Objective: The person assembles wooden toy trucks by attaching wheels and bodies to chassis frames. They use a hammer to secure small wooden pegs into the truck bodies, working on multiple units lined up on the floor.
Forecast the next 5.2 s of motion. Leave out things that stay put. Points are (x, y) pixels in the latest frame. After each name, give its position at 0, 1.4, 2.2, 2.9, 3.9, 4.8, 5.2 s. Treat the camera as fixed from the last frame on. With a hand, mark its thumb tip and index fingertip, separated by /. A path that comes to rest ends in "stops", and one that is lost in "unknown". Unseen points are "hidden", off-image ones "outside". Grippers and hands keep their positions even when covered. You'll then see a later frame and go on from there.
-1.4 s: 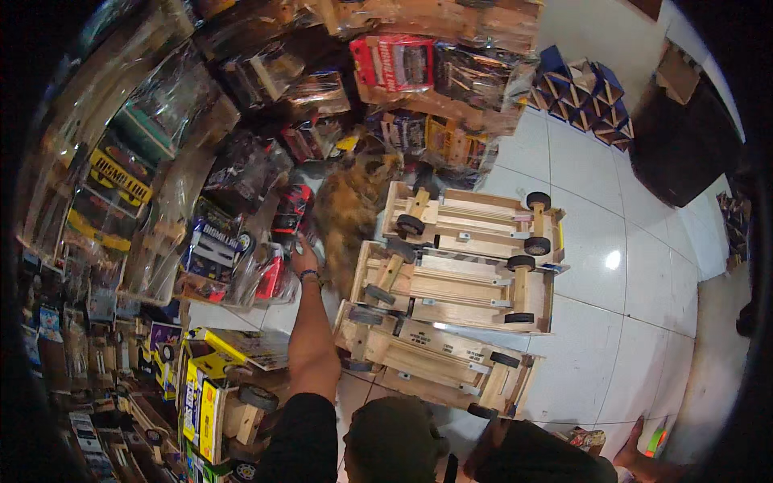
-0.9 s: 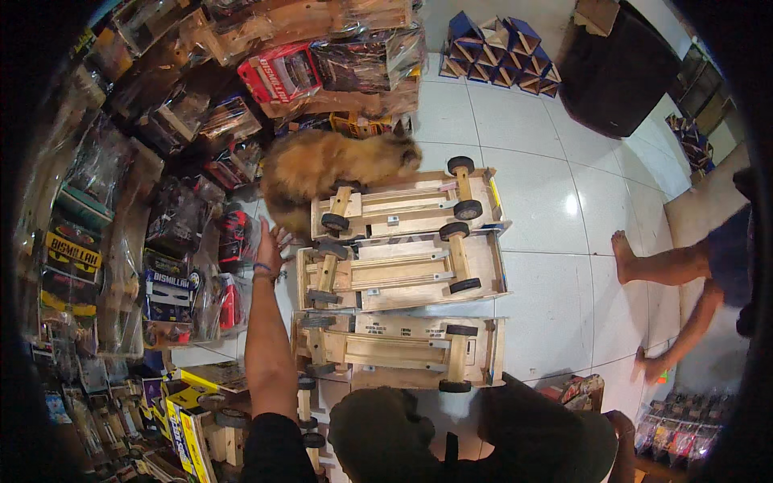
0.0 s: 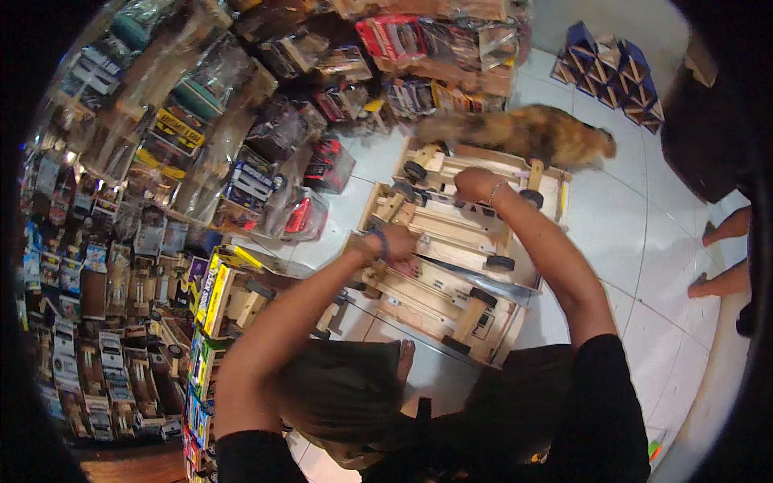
wooden toy truck with white cab: (483, 187) (485, 182) (449, 119) (405, 105) (366, 95) (374, 82) (389, 77)
wooden toy truck with blue Cinderella cab: (449, 239) (440, 235) (405, 191) (329, 157) (338, 158) (343, 141) (347, 138)
wooden toy truck with blue Cinderella cab: (435, 302) (422, 296) (354, 247) (273, 228) (308, 242) (309, 215) (310, 204)
left hand: (430, 237)/(412, 255) (428, 246)/(436, 265) (383, 206)/(373, 220) (336, 206)/(332, 220) (358, 215)/(352, 222) (361, 214)/(359, 220) (370, 210)/(366, 219)
right hand: (458, 198)/(466, 196) (452, 181)/(454, 161) (436, 129)/(459, 108) (398, 133)/(414, 113) (378, 127)/(386, 107) (403, 128)/(408, 116) (411, 129)/(414, 115)

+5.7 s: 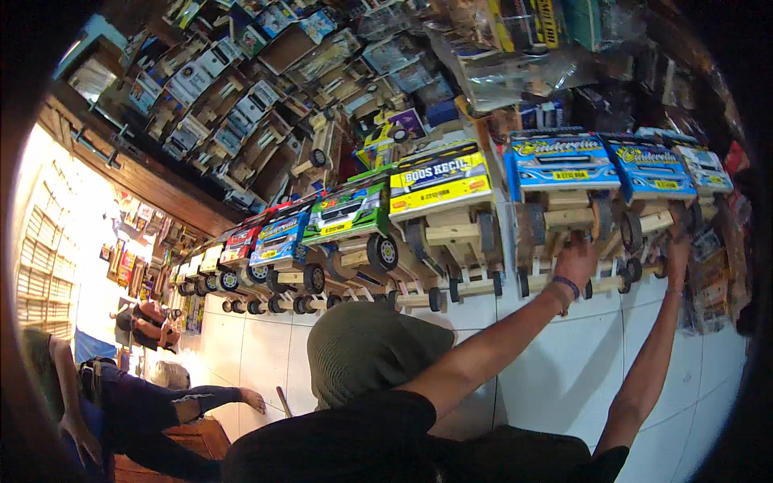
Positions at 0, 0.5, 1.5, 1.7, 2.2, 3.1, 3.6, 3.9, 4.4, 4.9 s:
wooden toy truck with white cab: (700, 187) (696, 185) (600, 394) stops
wooden toy truck with blue Cinderella cab: (650, 193) (635, 194) (502, 399) stops
wooden toy truck with blue Cinderella cab: (565, 193) (549, 193) hidden hidden hidden hidden hidden (403, 374) stops
hammer with wooden handle: (284, 401) (284, 401) (284, 401) (284, 401) (284, 401) (293, 448) outside outside outside outside
left hand: (590, 248)/(583, 240) (582, 256)/(574, 249) (613, 356)/(620, 331) (597, 414)/(607, 400) (551, 441)/(558, 434) outside outside outside/(544, 480) (473, 473)/(488, 453) outside/(447, 478)
right hand: (669, 231)/(675, 229) (659, 233)/(668, 229) (615, 340)/(630, 333) outside (363, 478)/(360, 475) (314, 447)/(299, 459) outside outside outside outside

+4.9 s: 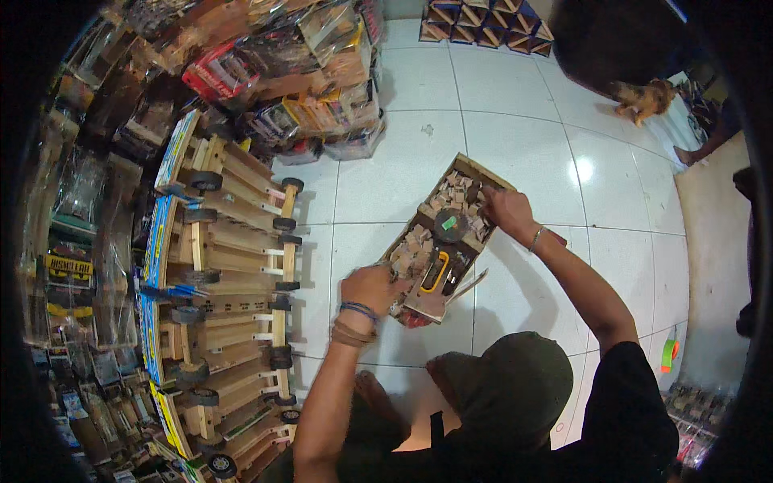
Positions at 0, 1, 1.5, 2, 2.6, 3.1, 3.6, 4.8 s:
wooden toolbox of small wood pieces: (442, 239) (439, 242) (439, 243) (440, 198) stops
hammer with wooden handle: (513, 215) (516, 217) (508, 210) (500, 229) (482, 163) (331, 257) (203, 213) (249, 126)
silver and yellow staple gun: (435, 283) (349, 216) (383, 216) stops
small wooden piece: hidden hidden hidden (460, 185) (430, 72) (139, 95) (134, 175) (173, 170)
left hand: (414, 289)/(385, 279) (354, 220)/(333, 219) (387, 210)/(377, 201) (446, 192)/(447, 175) (421, 77)/(421, 69) (136, 103)/(140, 90) (131, 174)/(136, 169) (163, 168)/(176, 164)
right hand: (487, 208)/(489, 196) (485, 210)/(492, 203) (482, 204)/(490, 199) (474, 184)/(469, 187) (428, 74)/(436, 67) (297, 156)/(307, 169) (276, 216)/(268, 204) (295, 154)/(306, 131)

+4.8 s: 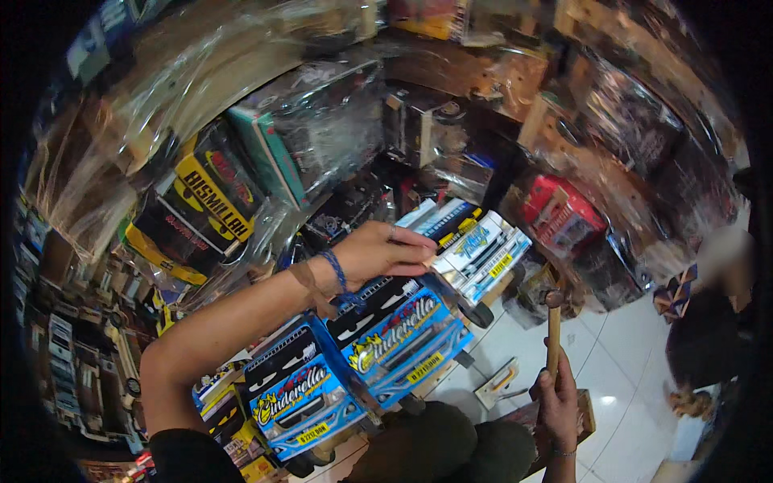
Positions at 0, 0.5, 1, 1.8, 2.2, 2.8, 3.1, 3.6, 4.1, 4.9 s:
hammer with wooden handle: (553, 344) (550, 306) (531, 281) (506, 259) (519, 244) (508, 265) (656, 384) (581, 444) (587, 430) (509, 476)
left hand: (427, 249)/(432, 247) (432, 251)/(438, 249) (431, 247)/(438, 246) (432, 249)/(439, 246) (434, 249)/(439, 246) (432, 251)/(438, 249) (411, 249)/(416, 243) (391, 243)/(394, 229) (390, 217)/(390, 202) (398, 239)/(407, 215)
right hand: (542, 371)/(551, 344) (545, 341)/(552, 313) (537, 321)/(544, 277) (528, 307)/(521, 253) (532, 297)/(528, 243) (526, 305)/(529, 253) (662, 364)/(660, 330) (576, 425)/(582, 429) (573, 418)/(574, 420) (508, 461)/(518, 459)

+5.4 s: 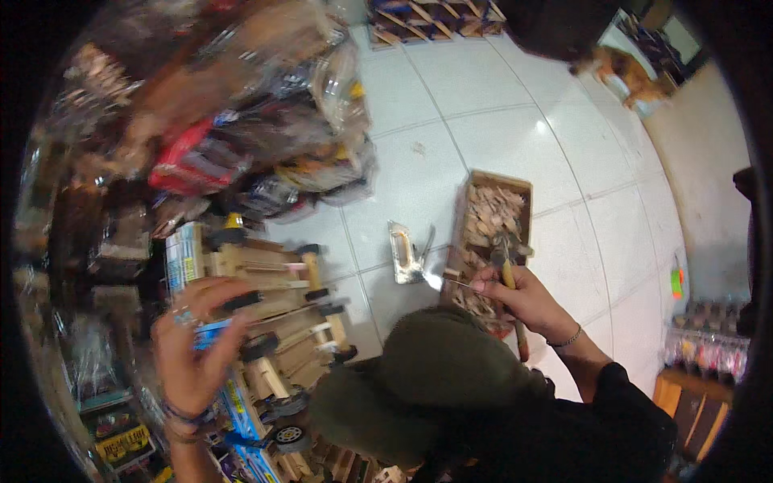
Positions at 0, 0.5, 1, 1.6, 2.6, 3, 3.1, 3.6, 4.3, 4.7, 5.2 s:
hammer with wooden handle: (512, 293) (410, 243) (533, 302) (529, 213) (359, 217) (425, 244) (444, 230) (561, 230) (541, 284) (544, 241) (529, 250)
small wooden piece: (475, 285) (292, 265) (173, 288) (183, 305) (228, 258) (173, 256) (173, 258) (468, 195) hidden hidden hidden
left hand: (239, 321)/(232, 287) (280, 280)/(281, 234) (160, 289)/(164, 273) (174, 314)/(178, 298) (225, 269)/(232, 249) (166, 261)/(168, 251) (169, 265)/(168, 252) (469, 196)/(454, 181) (463, 288)/(464, 286) (476, 290)/(473, 288) (476, 206)/(483, 196)
right hand: (479, 284)/(474, 289) (366, 241)/(370, 251) (507, 299)/(513, 291) (501, 209)/(513, 200) (308, 246)/(306, 235) (389, 260)/(388, 255) (420, 243)/(418, 235) (543, 220)/(546, 221) (530, 266)/(528, 272) (529, 232)/(534, 232) (518, 237)/(523, 243)

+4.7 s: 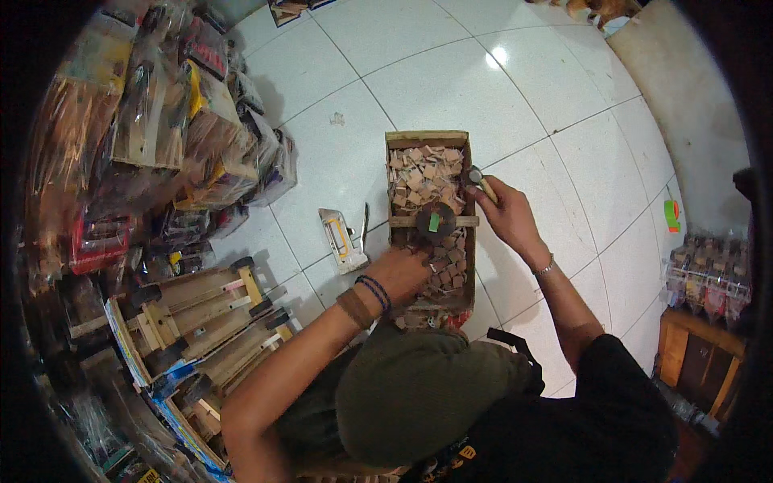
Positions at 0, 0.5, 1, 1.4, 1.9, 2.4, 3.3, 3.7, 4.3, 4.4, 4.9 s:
hammer with wooden handle: (498, 203) (481, 216) (482, 214) (483, 201) (386, 222) (400, 260) (494, 240) (486, 242) (484, 243) (485, 244) (489, 237)
small wooden piece: hidden hidden (403, 168) (289, 166) (145, 308) (112, 325) (403, 178) hidden hidden hidden hidden
left hand: (422, 274)/(419, 272) (411, 172)/(417, 158) (400, 174)/(399, 157) (286, 172)/(292, 157) (142, 320)/(147, 297) (118, 337)/(104, 305) (404, 187)/(410, 174) (402, 170)/(407, 162) (405, 189)/(412, 171) (405, 189)/(412, 172) (391, 180)/(390, 151)
right hand: (475, 196)/(484, 192) (465, 203)/(474, 207) (465, 203)/(472, 204) (468, 195)/(474, 191) (347, 221)/(352, 200) (368, 262)/(385, 247) (472, 211)/(474, 211) (466, 218)/(466, 220) stops

